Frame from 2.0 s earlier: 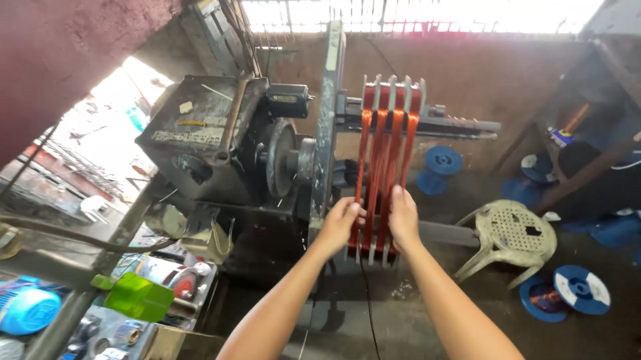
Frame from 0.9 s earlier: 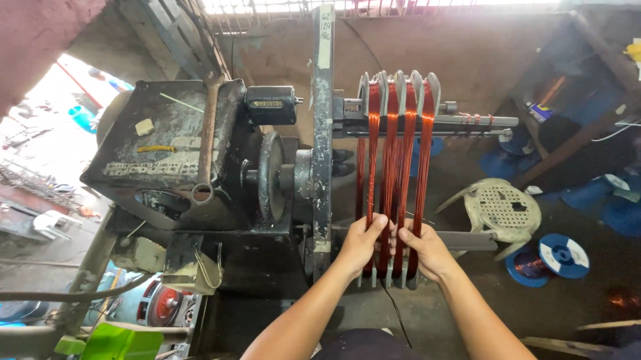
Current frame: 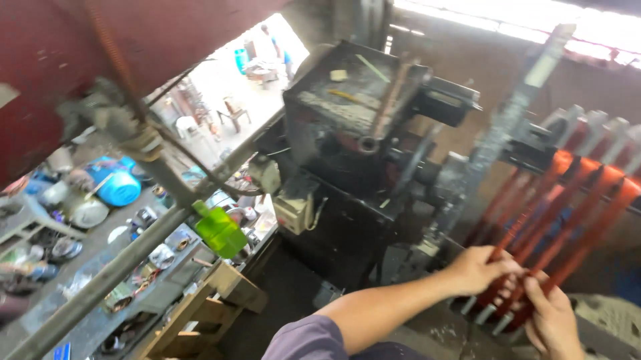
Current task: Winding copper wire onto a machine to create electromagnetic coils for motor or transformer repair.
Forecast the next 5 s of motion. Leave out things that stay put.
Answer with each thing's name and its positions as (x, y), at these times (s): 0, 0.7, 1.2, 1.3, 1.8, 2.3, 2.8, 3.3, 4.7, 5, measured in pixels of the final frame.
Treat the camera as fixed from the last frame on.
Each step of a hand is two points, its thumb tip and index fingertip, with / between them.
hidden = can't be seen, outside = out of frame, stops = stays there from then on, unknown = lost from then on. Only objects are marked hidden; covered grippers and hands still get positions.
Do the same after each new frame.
winding form with copper coils: (561, 220) (528, 227) (540, 233) (542, 233) (551, 225) (546, 222) (546, 226) (543, 226) (552, 232) (552, 233)
left hand: (517, 265)/(517, 270) (504, 263)/(477, 277) (510, 266)/(490, 278) (511, 267)/(500, 272) (496, 257)/(490, 257) (498, 256)/(487, 274) (499, 254)/(484, 276) (499, 254)/(489, 276) (496, 271)/(494, 273) (497, 274)/(494, 270)
right hand: (528, 280)/(523, 276) (535, 280)/(520, 279) (530, 280)/(515, 284) (530, 282)/(516, 281) (514, 269)/(508, 273) (524, 272)/(516, 282) (526, 271)/(518, 284) (521, 270)/(514, 281) (528, 274)/(521, 290) (529, 275)/(520, 291)

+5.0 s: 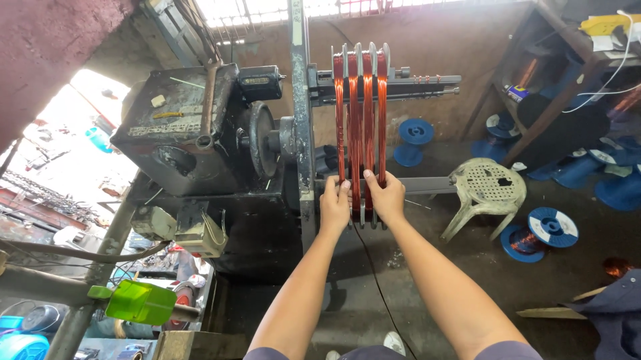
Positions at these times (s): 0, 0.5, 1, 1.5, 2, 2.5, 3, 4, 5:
winding form with copper coils: (361, 135) (360, 133) (361, 131) (360, 130) (359, 134) (365, 127) (360, 122) (358, 121) (360, 114)
copper wire lead end: (427, 80) (427, 80) (427, 80) (427, 80) (427, 80) (427, 80) (427, 80) (423, 90) (476, 159)
left hand: (346, 183)/(346, 181) (346, 182)/(342, 176) (357, 152)/(337, 141) (375, 159)/(335, 140) (346, 181)/(332, 166) (319, 214)/(303, 212) (319, 207)/(309, 203) (391, 72)/(388, 74) (392, 71)/(394, 71)
right hand: (366, 171)/(370, 185) (364, 170)/(369, 183) (368, 134)/(376, 127) (428, 77)/(427, 74) (424, 81)/(424, 78) (434, 90)/(432, 78) (437, 98)/(445, 86) (429, 84)/(436, 81) (505, 184)/(511, 191)

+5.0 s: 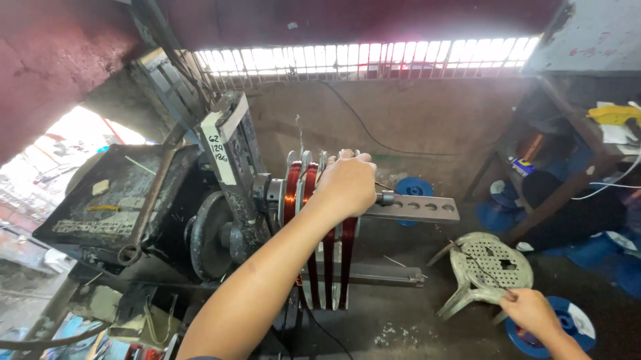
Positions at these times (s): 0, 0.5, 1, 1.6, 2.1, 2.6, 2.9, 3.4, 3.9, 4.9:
copper wire lead end: (471, 262) (436, 227) (371, 160) (352, 170) (355, 170) (360, 178) (358, 166) stops
right hand: (504, 300)/(512, 311) (567, 233)/(571, 240) (394, 129)/(412, 113) (414, 175)/(404, 173) (417, 185)/(393, 180) (417, 242)/(399, 223) (367, 125)/(369, 133) (372, 124)/(393, 111) (398, 164)/(401, 161) (349, 166)/(337, 153)

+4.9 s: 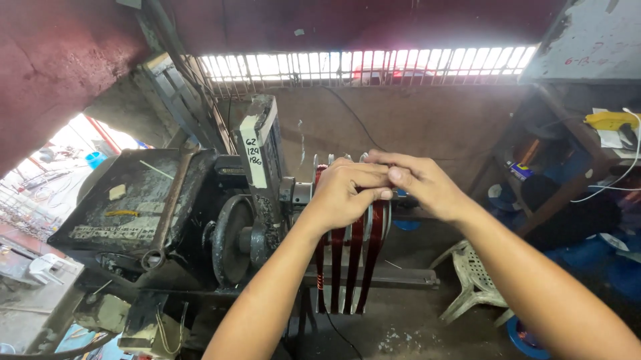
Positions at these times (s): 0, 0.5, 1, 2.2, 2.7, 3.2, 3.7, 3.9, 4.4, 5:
winding form with copper coils: (349, 238) (350, 239) (351, 239) (349, 232) (347, 227) (349, 231) (346, 223) (346, 223) (346, 223) (353, 238)
copper wire lead end: (392, 169) (392, 168) (396, 171) (393, 169) (394, 183) (404, 190) stops
left hand: (392, 190)/(399, 178) (393, 193)/(398, 185) (381, 158)/(380, 168) (383, 305)/(366, 262) (375, 268)/(364, 252) (381, 311)/(364, 266) outside/(422, 358) outside (402, 348)/(418, 339) (386, 166)/(375, 153)
right hand: (385, 169)/(367, 157) (388, 170)/(380, 155) (389, 180)/(386, 146) (397, 184)/(396, 148) (392, 178)/(394, 180) (421, 174)/(412, 170) outside outside outside (441, 181)/(437, 181)

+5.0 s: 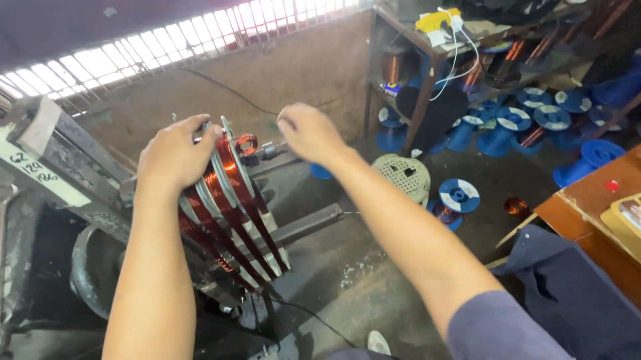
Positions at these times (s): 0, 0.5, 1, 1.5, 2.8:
winding form with copper coils: (228, 210) (223, 197) (223, 208) (240, 208) (228, 214)
right hand: (282, 123)/(282, 124) (275, 143)/(279, 143) unknown

